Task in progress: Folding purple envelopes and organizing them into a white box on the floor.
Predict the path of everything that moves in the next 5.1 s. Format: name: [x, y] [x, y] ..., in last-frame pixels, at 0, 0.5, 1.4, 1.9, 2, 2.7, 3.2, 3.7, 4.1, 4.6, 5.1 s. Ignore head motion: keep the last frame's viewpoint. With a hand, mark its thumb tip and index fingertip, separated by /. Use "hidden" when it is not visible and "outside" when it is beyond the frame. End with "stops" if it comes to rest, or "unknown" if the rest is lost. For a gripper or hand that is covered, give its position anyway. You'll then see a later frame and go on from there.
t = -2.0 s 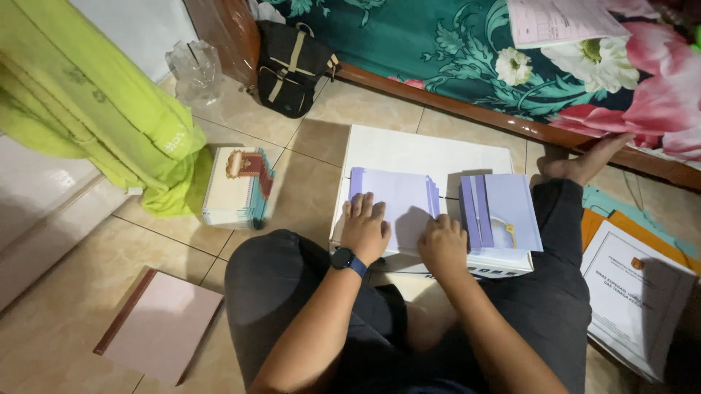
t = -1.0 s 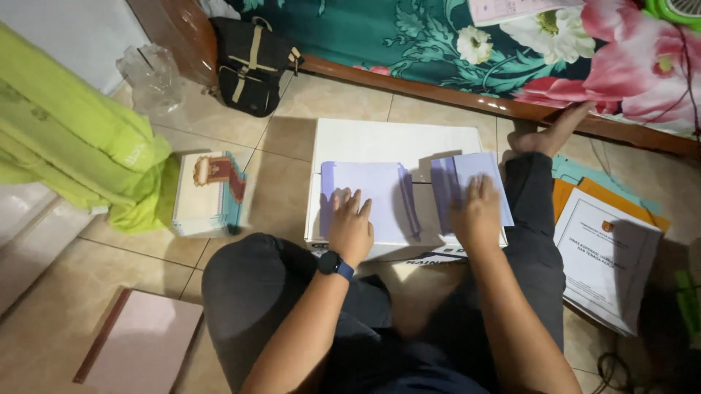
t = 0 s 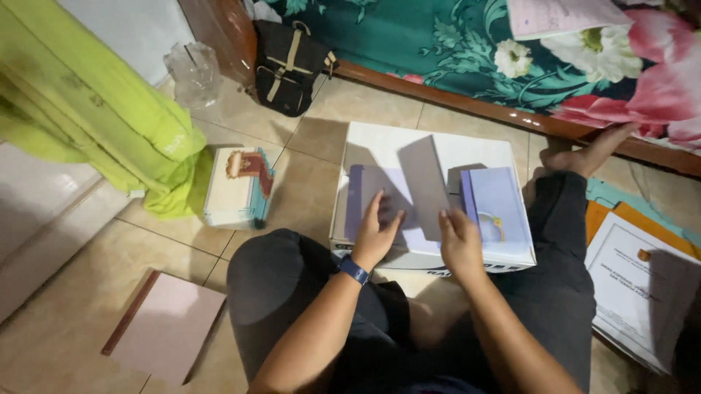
purple envelope: [425, 188] [397, 209] [392, 200] [387, 202] [387, 202] [387, 202] hidden hidden hidden hidden hidden
purple envelope: [494, 205] [494, 205] [494, 205] [492, 197] [493, 198] [456, 185] [393, 210] stops
left hand: [404, 213]/[380, 192] [372, 212]/[352, 182] [383, 222]/[380, 201] [384, 222]/[380, 200] [384, 221]/[380, 200] [403, 212]/[385, 194] [367, 215]/[354, 189] [368, 219]/[373, 203] [368, 216]/[366, 197] [389, 218]/[395, 205] [401, 229]/[398, 214]
right hand: [444, 214]/[439, 225] [437, 227]/[442, 212] [400, 245]/[395, 219] [467, 224]/[515, 199] [471, 219]/[516, 197] [514, 201]/[496, 213] [431, 226]/[436, 232] [392, 205]/[390, 183] [407, 248]/[398, 236] [474, 223]/[507, 198] [477, 220]/[523, 203]

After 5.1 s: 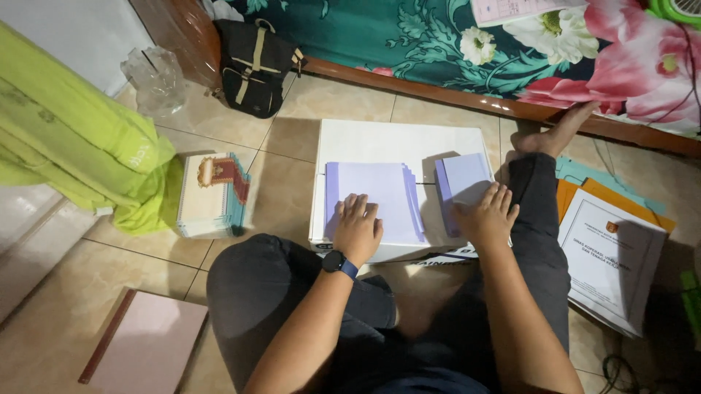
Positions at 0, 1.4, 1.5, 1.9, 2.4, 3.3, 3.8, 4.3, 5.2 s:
purple envelope: [467, 188] [387, 188] [388, 191] [375, 199] [368, 198] stops
left hand: [380, 220]/[375, 206] [374, 201]/[375, 203] [378, 203]/[376, 204] [335, 199]/[325, 185] [365, 215]/[354, 193] [358, 214]/[351, 190] [360, 214]/[352, 192] [360, 215]/[352, 194] [375, 214]/[376, 201]
right hand: [453, 205]/[496, 185] [372, 225]/[413, 189] [369, 227]/[399, 199] [410, 215]/[419, 196] [381, 218]/[377, 197] [447, 206]/[482, 180] [428, 215]/[465, 191] [443, 204]/[478, 187] [455, 201]/[455, 204]

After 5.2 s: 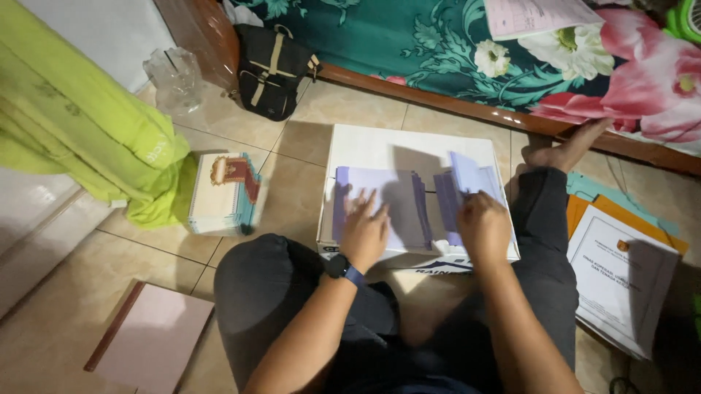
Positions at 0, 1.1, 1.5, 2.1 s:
purple envelope: [474, 188] [379, 202] stops
left hand: [386, 220]/[387, 206] [378, 220]/[376, 200] stops
right hand: [467, 210]/[467, 213] [396, 221]/[390, 202] [385, 230]/[382, 205] [461, 218]/[493, 196]

